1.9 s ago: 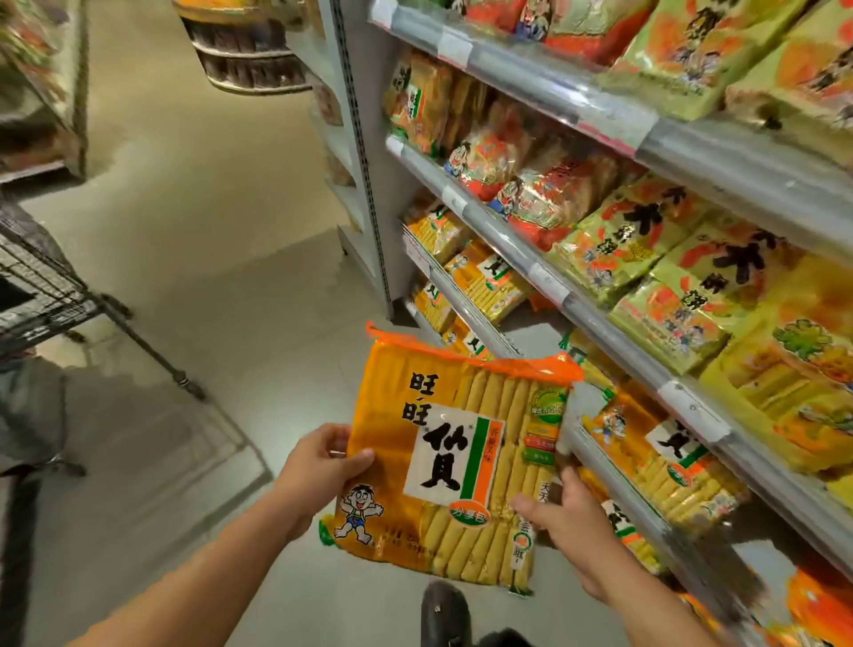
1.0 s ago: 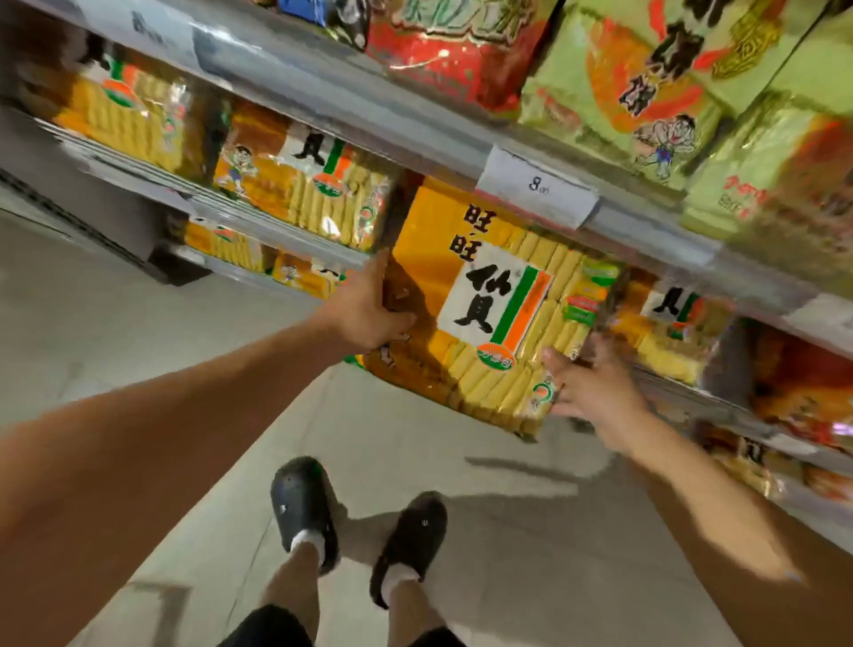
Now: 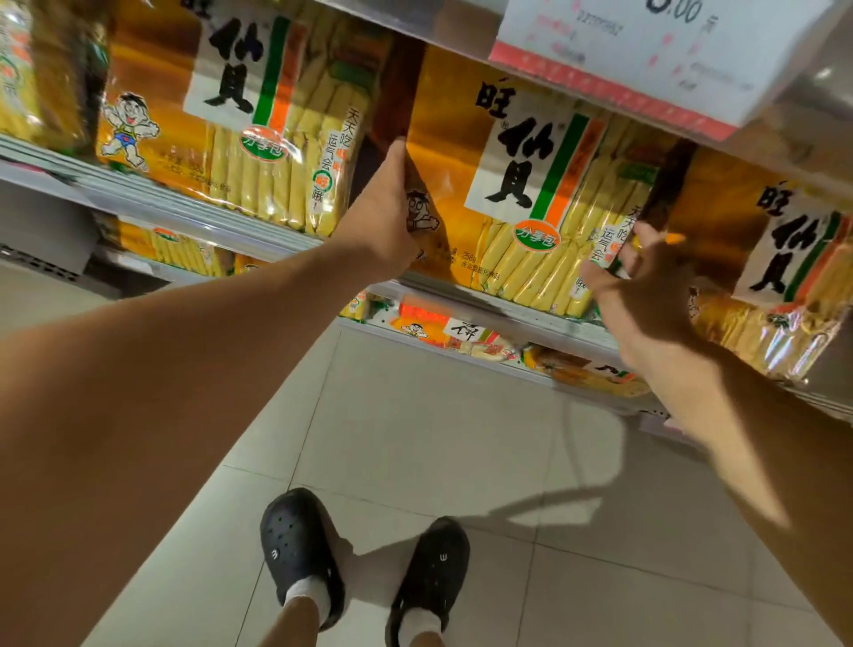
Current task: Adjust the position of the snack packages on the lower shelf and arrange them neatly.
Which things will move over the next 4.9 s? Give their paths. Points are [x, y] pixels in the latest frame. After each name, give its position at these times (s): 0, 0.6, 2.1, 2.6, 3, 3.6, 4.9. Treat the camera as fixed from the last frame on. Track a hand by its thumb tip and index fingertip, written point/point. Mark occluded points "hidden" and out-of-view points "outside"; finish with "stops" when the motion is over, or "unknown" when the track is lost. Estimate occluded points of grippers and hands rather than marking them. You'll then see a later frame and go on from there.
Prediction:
orange-red snow rice cracker bag: [450, 331] [450, 331] [476, 303] [452, 337] [552, 432] [785, 588] outside
left hand: [430, 238]/[428, 148] [412, 240]/[413, 162] [422, 300]/[423, 285] [413, 352]/[411, 322] [514, 421]/[530, 403] [781, 569]/[779, 552] outside
right hand: [579, 260]/[626, 222] [575, 284]/[614, 243] [502, 334]/[513, 328] [497, 366]/[512, 356] [580, 487]/[603, 473] outside/[803, 638] outside

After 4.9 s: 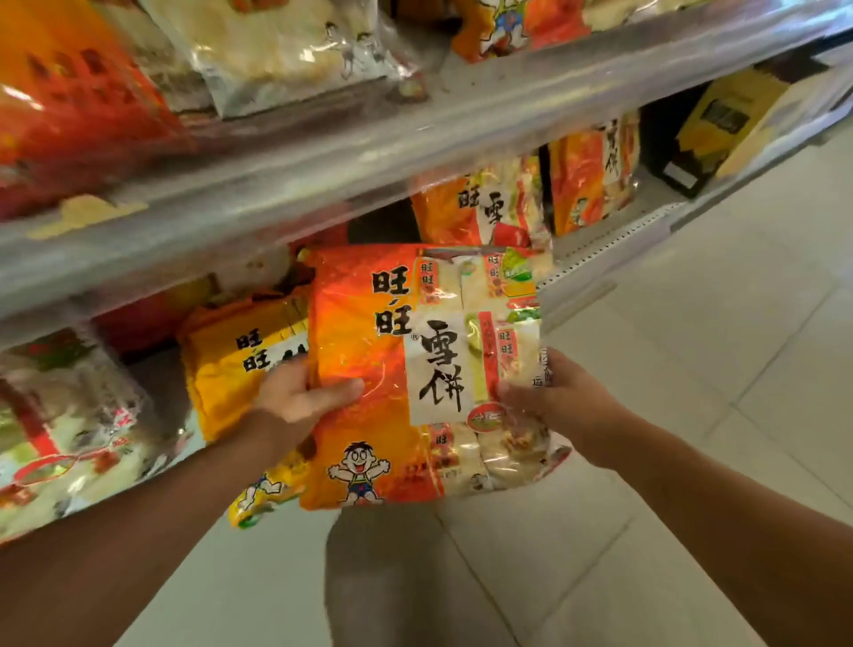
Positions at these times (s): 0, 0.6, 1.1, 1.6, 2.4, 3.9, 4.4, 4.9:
orange-red snow rice cracker bag: [429, 374] [388, 326] [415, 340] [378, 280] [254, 298] hidden hidden hidden
yellow senbei rice cracker pack with orange top: [260, 374] [250, 400] [247, 393] [99, 523] [60, 593] hidden hidden hidden
left hand: [362, 391]/[355, 369] [232, 436]/[204, 461] [256, 468]/[247, 424] outside outside unknown
right hand: [496, 396]/[499, 366] [461, 340]/[449, 310] [489, 357]/[470, 319] [436, 285]/[436, 279] [296, 319]/[297, 301] unknown

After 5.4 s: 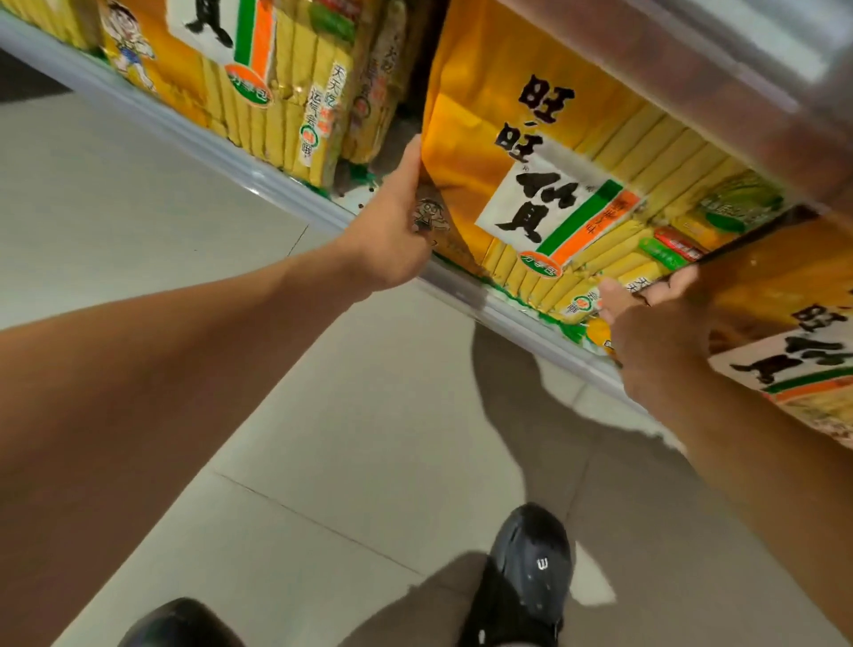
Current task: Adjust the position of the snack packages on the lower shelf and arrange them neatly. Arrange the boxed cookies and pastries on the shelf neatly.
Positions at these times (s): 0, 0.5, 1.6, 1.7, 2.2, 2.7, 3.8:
left hand: [431, 241]/[445, 145] [408, 255]/[437, 158] unknown
right hand: [598, 278]/[645, 262] [630, 277]/[621, 280] unknown

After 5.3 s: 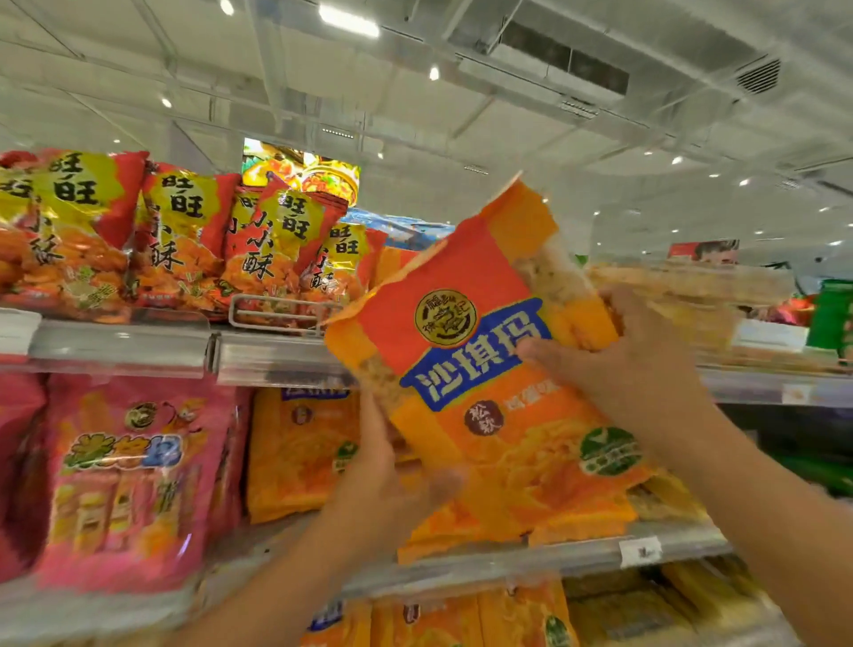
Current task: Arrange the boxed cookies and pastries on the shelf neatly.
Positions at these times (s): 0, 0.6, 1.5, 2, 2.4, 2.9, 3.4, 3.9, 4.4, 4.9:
orange sachima bag: [486, 367] [350, 572] [319, 472] [320, 467] [325, 463] [328, 470] [323, 463] [277, 470] [277, 470] hidden
left hand: [468, 472]/[392, 367] [278, 592]/[247, 486] [302, 483]/[271, 445] [333, 530]/[263, 458] [322, 536]/[268, 464] [317, 543]/[265, 473] [302, 555]/[301, 512] [458, 544]/[470, 500] [585, 513]/[566, 494] [598, 497]/[581, 491]
right hand: [521, 343]/[563, 311] [364, 541]/[414, 510] [356, 423]/[366, 407] [332, 526]/[342, 477] [333, 543]/[345, 489] [332, 574]/[350, 510] [341, 572]/[338, 511] [592, 547]/[598, 500] [612, 546]/[599, 502] [635, 573]/[615, 522]

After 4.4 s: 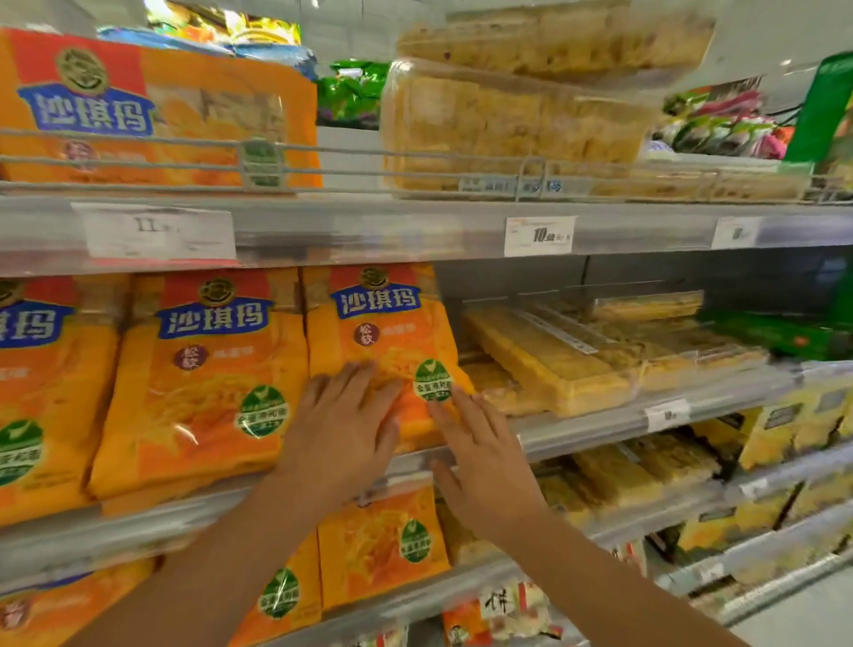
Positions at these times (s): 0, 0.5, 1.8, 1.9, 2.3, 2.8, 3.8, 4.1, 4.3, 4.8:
clear box of cranberry-speckled sachima: [626, 344] [626, 344] [626, 344] [626, 344] [612, 337] [665, 339] [687, 323] [701, 322] [707, 325] [709, 324]
left hand: [393, 419]/[391, 394] [424, 395]/[414, 388] [582, 389]/[557, 369] [596, 376]/[577, 364] [608, 351]/[591, 334] [640, 330]/[597, 287] [655, 365]/[605, 316] [675, 364]/[617, 315] [675, 364]/[621, 317] [670, 363]/[627, 328]
right hand: [436, 453]/[430, 400] [459, 482]/[446, 423] [653, 393]/[639, 348] [668, 393]/[667, 341] [653, 345]/[652, 343] [709, 336]/[697, 314] [734, 332]/[730, 281] [745, 336]/[743, 282] [754, 335]/[743, 286] [759, 339]/[743, 306]

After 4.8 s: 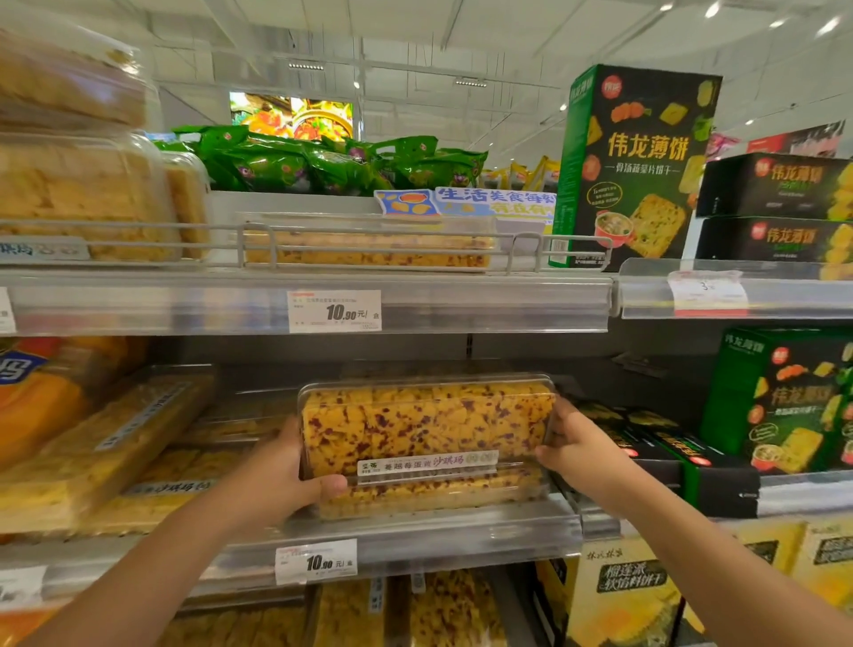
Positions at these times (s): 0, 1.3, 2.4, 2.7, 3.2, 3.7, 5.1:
clear box of cranberry-speckled sachima: [426, 430] [439, 435] [381, 434] stops
clear box of plain yellow sachima: [104, 447] [104, 447] [97, 441] [136, 423] [193, 420] [219, 425] [177, 438]
left hand: [351, 482]/[331, 423] [326, 501]/[287, 418] [7, 465]/[18, 470] outside outside/[5, 397] [65, 560]/[93, 504] outside
right hand: [535, 456]/[528, 405] [524, 488]/[546, 430] outside [156, 438]/[169, 369] [228, 406]/[228, 363] [231, 412]/[233, 375] [224, 433]/[225, 361]

